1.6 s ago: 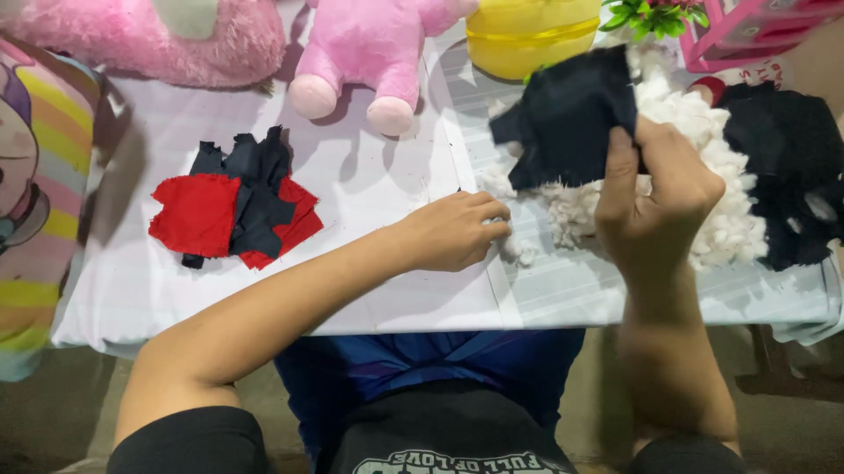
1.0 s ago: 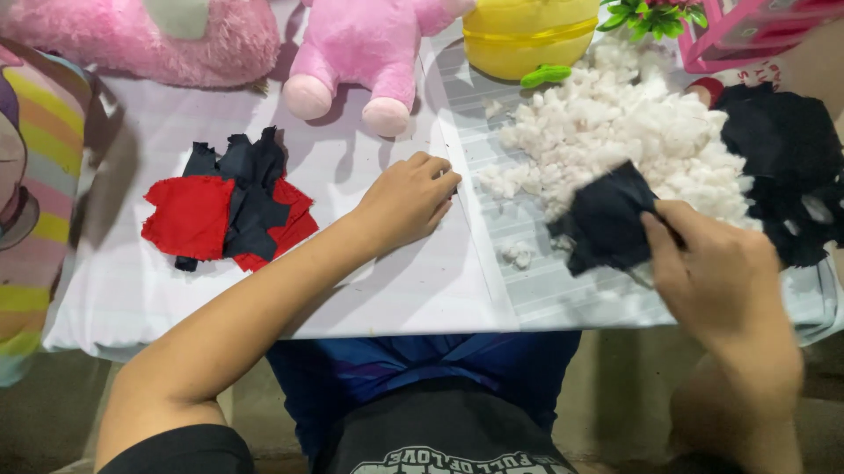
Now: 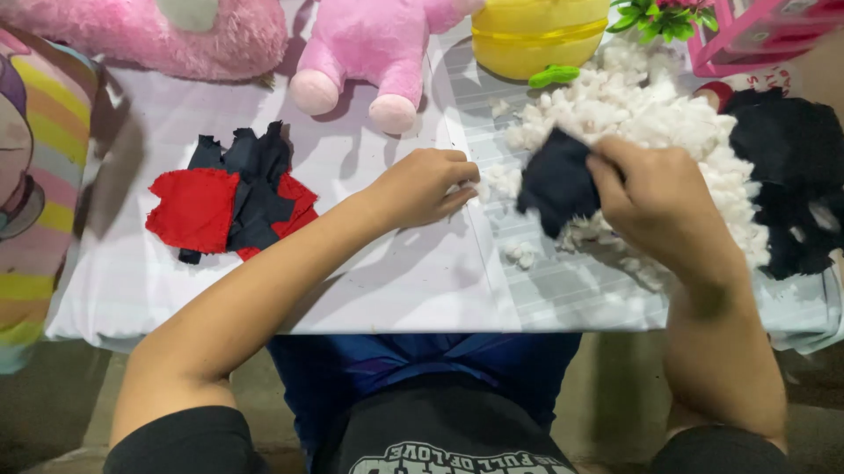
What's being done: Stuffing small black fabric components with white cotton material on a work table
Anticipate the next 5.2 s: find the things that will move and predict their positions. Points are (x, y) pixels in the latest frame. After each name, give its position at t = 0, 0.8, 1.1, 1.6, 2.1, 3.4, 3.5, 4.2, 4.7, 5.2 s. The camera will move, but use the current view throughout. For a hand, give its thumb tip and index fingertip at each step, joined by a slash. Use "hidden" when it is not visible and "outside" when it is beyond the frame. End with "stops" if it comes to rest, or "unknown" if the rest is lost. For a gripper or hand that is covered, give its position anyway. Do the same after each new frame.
black fabric pouch piece: (561, 182) (515, 114) (510, 117) (509, 119) (508, 120) (507, 136) (507, 137) (503, 128) (481, 146) (478, 152)
white cotton tuft: (475, 190) (482, 187) (484, 185) (483, 188) (480, 190) (469, 181) (468, 181) (456, 167) (450, 166) (455, 161)
left hand: (472, 192)/(468, 189) (475, 191)/(476, 191) (478, 196)/(475, 194) (473, 188)/(478, 192) (467, 189)/(475, 191) (474, 179)/(463, 179) (471, 177)/(463, 181) (458, 152)/(465, 155) (466, 159)/(455, 163) (462, 156)/(466, 150)
right hand: (596, 161)/(598, 174) (557, 107)/(542, 115) (553, 111)/(537, 119) (549, 111)/(535, 117) (551, 111)/(537, 114) (546, 117)/(533, 131) (542, 115)/(530, 131) (514, 112)/(530, 122) (486, 144)/(500, 154) (476, 159)/(484, 137)

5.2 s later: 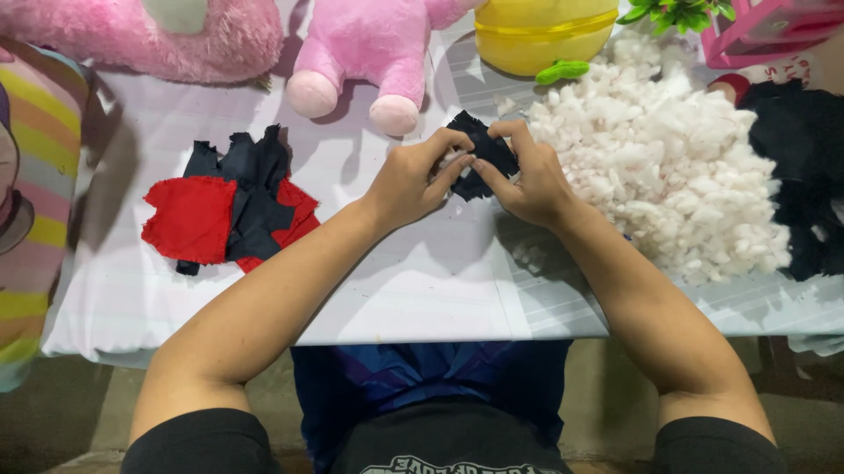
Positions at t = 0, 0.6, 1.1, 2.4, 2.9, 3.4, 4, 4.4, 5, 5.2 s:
black fabric pouch piece: (481, 153) (479, 146) (492, 142) (482, 164) (479, 152) (471, 165) (468, 174) (472, 175) (479, 167) (484, 166)
white cotton tuft: (458, 163) (458, 164) (460, 163) (464, 162) (465, 164) (471, 153) (483, 161) (482, 158) (476, 151) (477, 151)
left hand: (465, 158)/(469, 152) (472, 163)/(477, 155) (468, 153)/(477, 149) (471, 160)/(477, 150) (465, 152)/(471, 152) (459, 142)/(471, 141) (473, 167)/(486, 167) (477, 168)/(490, 162) (477, 166)/(474, 168) (476, 167)/(473, 170)
right hand: (480, 160)/(488, 137) (486, 149)/(469, 143) (491, 136)/(482, 131) (479, 150)/(476, 148) (484, 162)/(498, 123) (482, 154)/(471, 154) (469, 167)/(472, 176) (473, 166)/(486, 175) (477, 160)/(478, 167) (478, 159)/(482, 164)

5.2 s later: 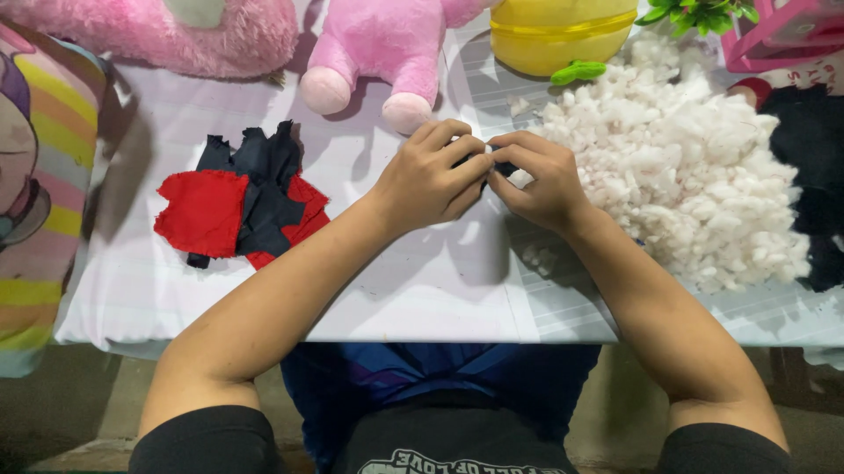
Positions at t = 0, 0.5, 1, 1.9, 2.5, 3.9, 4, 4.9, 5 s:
black fabric pouch piece: (494, 167) (491, 172) (483, 165) (490, 168) (489, 169) (494, 170) (497, 169) (525, 121) (522, 121)
white cotton tuft: (488, 151) (487, 153) hidden hidden hidden hidden hidden (440, 194) (444, 191)
left hand: (487, 168)/(484, 170) (482, 161)/(482, 164) (475, 164)/(480, 161) (481, 170)/(477, 165) (477, 169)/(473, 166) (478, 167)/(479, 170) (485, 168)/(489, 164) (434, 203)/(449, 187) (442, 197)/(456, 185)
right hand: (489, 159)/(492, 165) (488, 163)/(496, 165) (490, 163)/(492, 164) (481, 170)/(482, 157) (480, 168)/(480, 166) (483, 175)/(488, 162) (485, 170)/(491, 163) (522, 126)/(546, 136) (522, 125)/(542, 139)

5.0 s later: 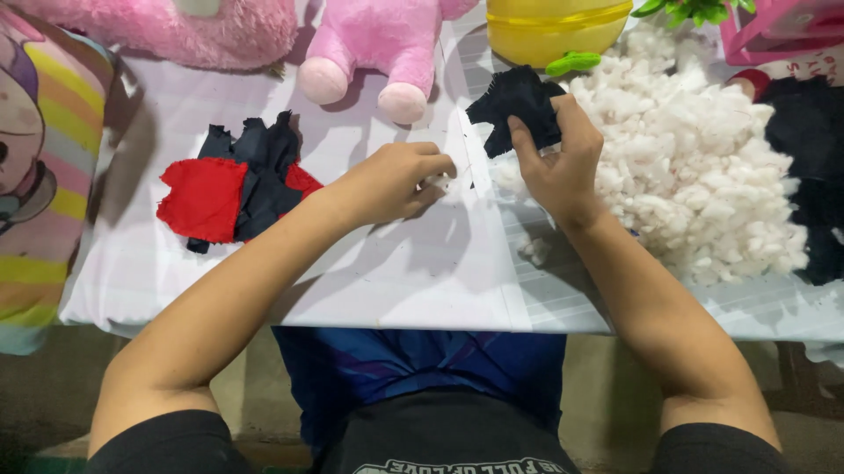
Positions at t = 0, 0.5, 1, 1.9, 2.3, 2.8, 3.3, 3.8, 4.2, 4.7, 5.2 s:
black fabric pouch piece: (516, 109) (476, 142) (471, 182) (472, 184) (465, 188) (463, 181) (458, 178) (455, 178) (456, 177) (460, 183) (457, 175)
white cotton tuft: (439, 180) (438, 154) (478, 157) (470, 170) (469, 167) (467, 162) (458, 161) (455, 163) (459, 167) (472, 159) (473, 159)
left hand: (437, 186)/(451, 174) (433, 141)/(453, 129) (464, 160)/(474, 158) (470, 175)/(456, 182) (462, 165)/(465, 168) (454, 155)/(462, 158) (453, 162)/(458, 149) (457, 177)/(456, 160) (457, 176)/(459, 158) (451, 155)/(464, 151) (449, 150)/(459, 145)
right hand: (515, 114)/(535, 127) (478, 147)/(487, 138) (462, 178)/(471, 173) (461, 188)/(468, 184) (470, 177)/(480, 174) (470, 169)/(477, 148) (470, 166)/(463, 162) (467, 164)/(469, 164) (470, 164)/(462, 165) (476, 161)/(466, 154) (466, 179)/(461, 157)

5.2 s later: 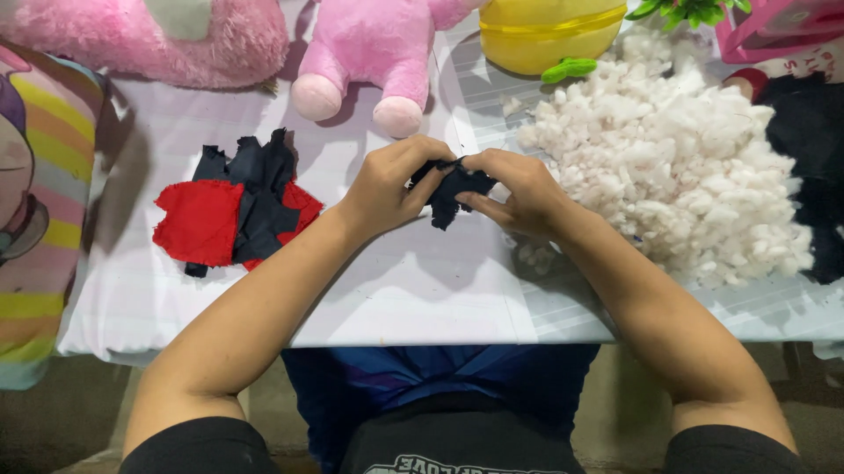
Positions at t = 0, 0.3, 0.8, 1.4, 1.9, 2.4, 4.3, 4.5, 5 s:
black fabric pouch piece: (455, 188) (461, 182) (464, 182) (465, 183) (463, 183) (461, 182) (505, 115) (508, 110) (509, 109)
left hand: (447, 164)/(456, 159) (454, 171)/(464, 156) (457, 184)/(458, 175) (457, 186)/(455, 176) (455, 189)/(453, 185) (460, 185)/(462, 171) unknown
right hand: (464, 191)/(459, 169) (474, 181)/(472, 171) (472, 185)/(476, 161) (471, 180)/(468, 168) (471, 183)/(456, 167) (466, 182)/(468, 177) (508, 131)/(533, 143) (514, 128)/(538, 140) (515, 125)/(539, 139)

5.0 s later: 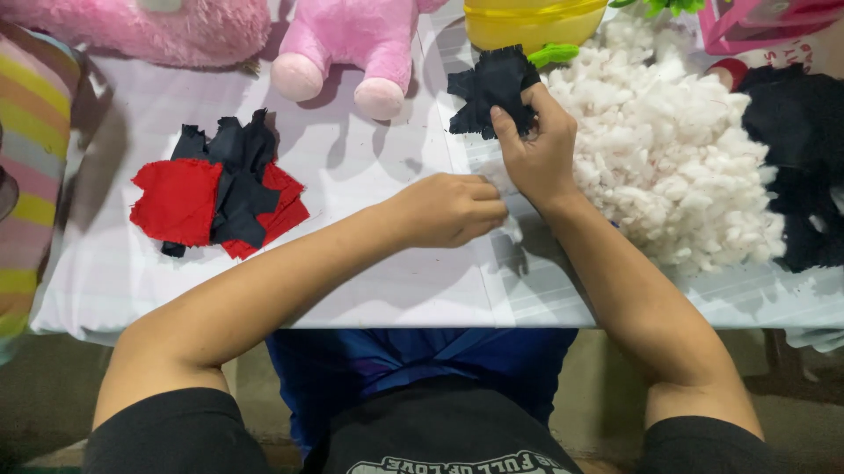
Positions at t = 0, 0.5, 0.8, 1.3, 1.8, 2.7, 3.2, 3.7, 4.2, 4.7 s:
black fabric pouch piece: (493, 92) (471, 127) (458, 162) (469, 158) (468, 153) (462, 154) (462, 153) (465, 156) stops
small white cotton clump: (510, 226) (443, 127) (453, 150) (461, 161) (466, 151) (457, 155) hidden hidden hidden hidden
left hand: (499, 217)/(486, 219) (438, 116)/(445, 114) (447, 129)/(455, 140) (449, 140)/(461, 146) (462, 147)/(457, 148) (467, 159)/(455, 150) (454, 151)/(453, 142) (448, 158)/(447, 147) (453, 153)/(447, 147) (458, 150)/(456, 146)
right hand: (499, 109)/(523, 124) (474, 135)/(480, 122) (454, 164)/(462, 142) (455, 163)/(461, 144) (455, 158)/(458, 142) (460, 163)/(464, 146) (470, 154)/(465, 150) (464, 156)/(459, 146) (465, 155)/(467, 148) (457, 154)/(470, 148)

